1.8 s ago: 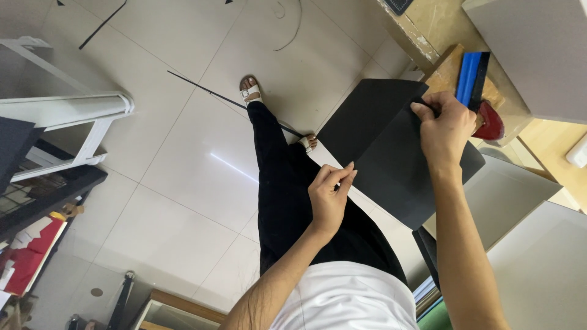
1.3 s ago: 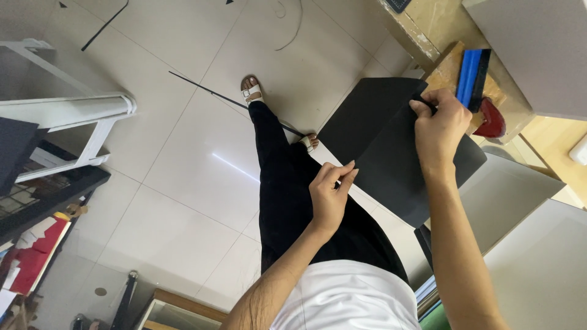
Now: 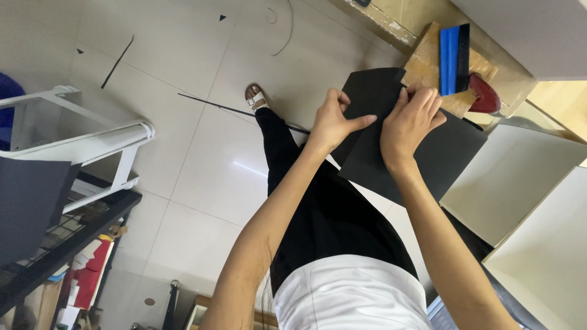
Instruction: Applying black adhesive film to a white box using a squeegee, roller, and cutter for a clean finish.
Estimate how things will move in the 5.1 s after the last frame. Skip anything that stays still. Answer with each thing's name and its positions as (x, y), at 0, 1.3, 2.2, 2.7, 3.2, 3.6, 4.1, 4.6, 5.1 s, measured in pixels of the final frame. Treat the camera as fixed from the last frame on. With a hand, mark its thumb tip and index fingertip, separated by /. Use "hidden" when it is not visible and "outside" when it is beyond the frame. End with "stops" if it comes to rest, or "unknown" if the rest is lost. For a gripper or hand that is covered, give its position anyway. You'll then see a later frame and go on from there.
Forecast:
box wrapped in black film: (402, 139) (410, 141) (403, 131) (402, 135) (410, 143) (428, 154) (433, 163) (428, 161) (439, 160)
blue squeegee with black edge: (454, 60) (462, 44) (350, 149) (372, 118) (417, 118) (429, 155) (443, 201) (391, 176) (391, 140)
left hand: (374, 117)/(347, 102) (349, 109)/(359, 105) (352, 89)/(376, 85) (351, 90)/(376, 87) (378, 83)/(375, 91) (398, 78)/(401, 100) (418, 124)/(392, 89) (401, 119)/(389, 96) (423, 94)/(395, 87)
right hand: (407, 91)/(408, 97) (446, 57)/(490, 48) (364, 149)/(361, 134) (392, 125)/(390, 109) (406, 122)/(414, 121) (384, 126)/(397, 120) (421, 194)/(442, 191) (388, 179)/(405, 187) (392, 152)/(397, 148)

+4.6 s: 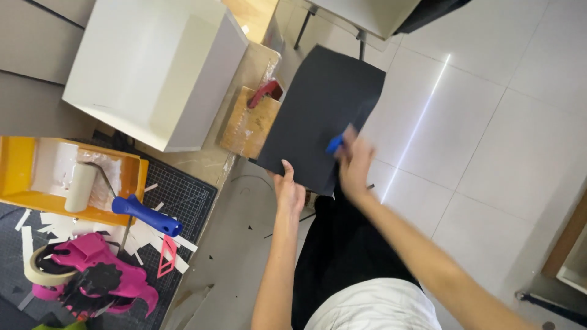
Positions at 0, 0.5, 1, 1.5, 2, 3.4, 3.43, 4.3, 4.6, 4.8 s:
box wrapped in black film: (321, 117) (314, 121) (312, 133) (317, 126) (316, 130) (319, 130) (319, 128) (314, 125) (322, 128) (322, 126)
blue squeegee with black edge: (338, 144) (302, 159) (290, 114) (266, 169) (281, 134) (275, 167) (272, 170) (313, 166) (280, 174) (294, 180)
left hand: (283, 159)/(272, 158) (260, 160)/(263, 160) (286, 157)/(263, 162) (291, 158)/(264, 158) (291, 159)/(262, 167) (256, 170)/(278, 149) (257, 169)/(279, 148) (260, 162)/(258, 162) (255, 151)/(282, 153) (252, 145)/(285, 151)
right hand: (343, 142)/(349, 127) (313, 153)/(310, 149) (291, 121)/(286, 108) (268, 168)/(259, 161) (281, 133)/(272, 128) (283, 160)/(280, 143) (274, 175)/(267, 159) (317, 172)/(315, 153) (283, 172)/(272, 167) (300, 179)/(286, 177)

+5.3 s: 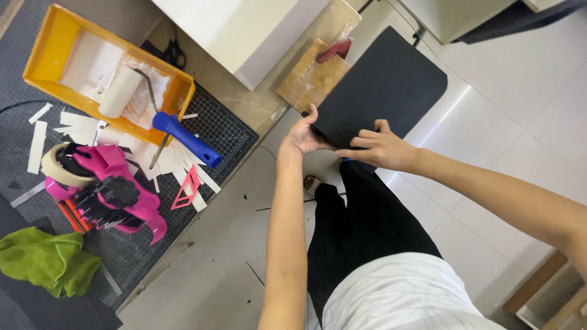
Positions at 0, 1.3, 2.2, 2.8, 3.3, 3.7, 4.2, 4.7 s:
box wrapped in black film: (379, 94) (386, 94) (370, 95) (357, 111) (354, 115) (354, 116) (352, 117) (363, 107)
blue squeegee with black edge: (347, 158) (312, 120) (412, 100) (332, 152) (365, 68) (334, 90) (374, 114) (396, 103)
left hand: (314, 99)/(337, 115) (308, 110)/(330, 103) (343, 116)/(302, 100) (306, 147)/(301, 138) (301, 138)/(295, 136) (306, 141)/(301, 138) (303, 135)/(296, 127) (359, 118)/(376, 84)
right hand: (347, 153)/(337, 149) (351, 91)/(353, 78) (400, 108)/(416, 96) (344, 150)/(341, 133) (353, 86)/(356, 70) (334, 104)/(336, 87) (381, 121)/(381, 102) (404, 104)/(395, 98)

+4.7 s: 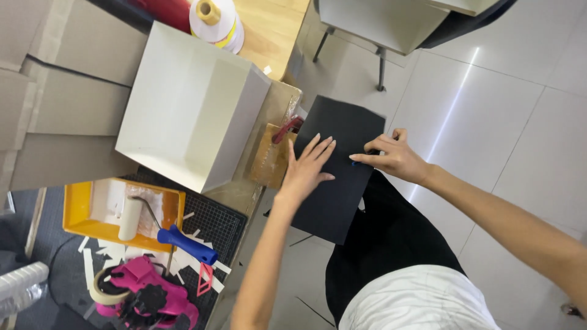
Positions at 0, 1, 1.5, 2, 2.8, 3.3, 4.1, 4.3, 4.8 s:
box wrapped in black film: (330, 170) (324, 182) (325, 164) (324, 174) (322, 181) (328, 187) (326, 177) (317, 185) (317, 184)
blue squeegee with black edge: (358, 160) (347, 160) (294, 175) (307, 138) (269, 209) (319, 133) (374, 160) (355, 158) (343, 160)
left hand: (330, 180)/(335, 147) (322, 179)/(310, 116) (306, 175)/(289, 162) (304, 147)/(294, 123) (268, 216)/(264, 195) (311, 139)/(322, 119) (323, 168)/(329, 130) (317, 170)/(316, 117) (316, 172)/(309, 114)
right hand: (365, 158)/(354, 157) (358, 158)/(338, 162) (314, 175)/(300, 166) (338, 184)/(333, 154) (337, 185)/(333, 157) (337, 185)/(334, 157) (373, 163)/(373, 143) (354, 161)/(354, 149) (342, 159)/(342, 148)

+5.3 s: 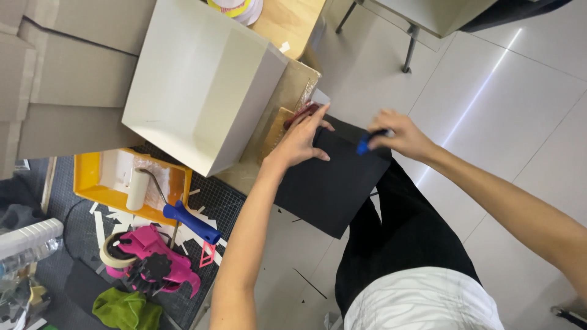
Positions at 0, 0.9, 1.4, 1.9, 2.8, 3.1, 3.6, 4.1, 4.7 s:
box wrapped in black film: (328, 176) (335, 178) (332, 180) (333, 182) (332, 169) (333, 173) (341, 154) (344, 153) (347, 154)
blue squeegee with black edge: (369, 142) (331, 120) (321, 124) (311, 129) (371, 155) (377, 158) (361, 174) (353, 181) (402, 138)
left hand: (327, 165)/(328, 105) (326, 164)/(318, 98) (326, 167)/(313, 94) (330, 162)/(293, 121) (349, 202)/(323, 178) (345, 218)/(314, 202) (351, 201)/(326, 192) stops
right hand: (365, 149)/(365, 139) (330, 126)/(333, 115) (319, 136)/(320, 125) (313, 133)/(315, 117) (377, 169)/(362, 159) (381, 163)/(375, 150) (376, 171)/(367, 162) (360, 186)/(354, 176) (395, 146)/(402, 139)

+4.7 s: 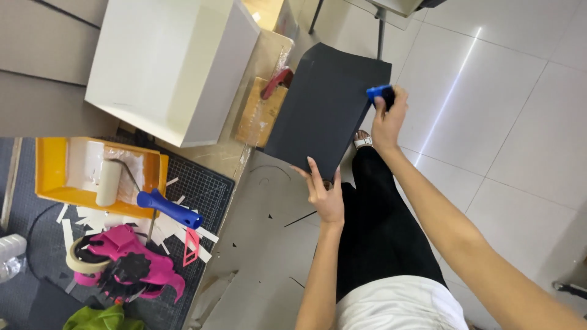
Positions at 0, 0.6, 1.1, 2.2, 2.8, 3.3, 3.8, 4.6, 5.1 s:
box wrapped in black film: (327, 112) (326, 106) (321, 111) (317, 108) (320, 114) (328, 110) (326, 112) (307, 160) (307, 161)
blue squeegee with black edge: (381, 95) (385, 97) (328, 87) (283, 116) (327, 86) (395, 50) (380, 87) (367, 112) (370, 108)
left hand: (335, 166)/(309, 156) (338, 167)/(308, 154) (270, 149)/(288, 143) (259, 148)/(294, 136) (260, 152)/(290, 134) (290, 140)/(276, 158) (323, 123)/(298, 106) (286, 173)/(246, 188) (326, 196)/(283, 217)
right hand: (374, 104)/(380, 96) (379, 97)/(388, 81) (327, 102)/(319, 84) (285, 129)/(276, 113) (327, 103)/(324, 86) (391, 67)/(395, 46) (376, 86)/(368, 68) (340, 98)/(348, 120) (347, 93)/(348, 113)

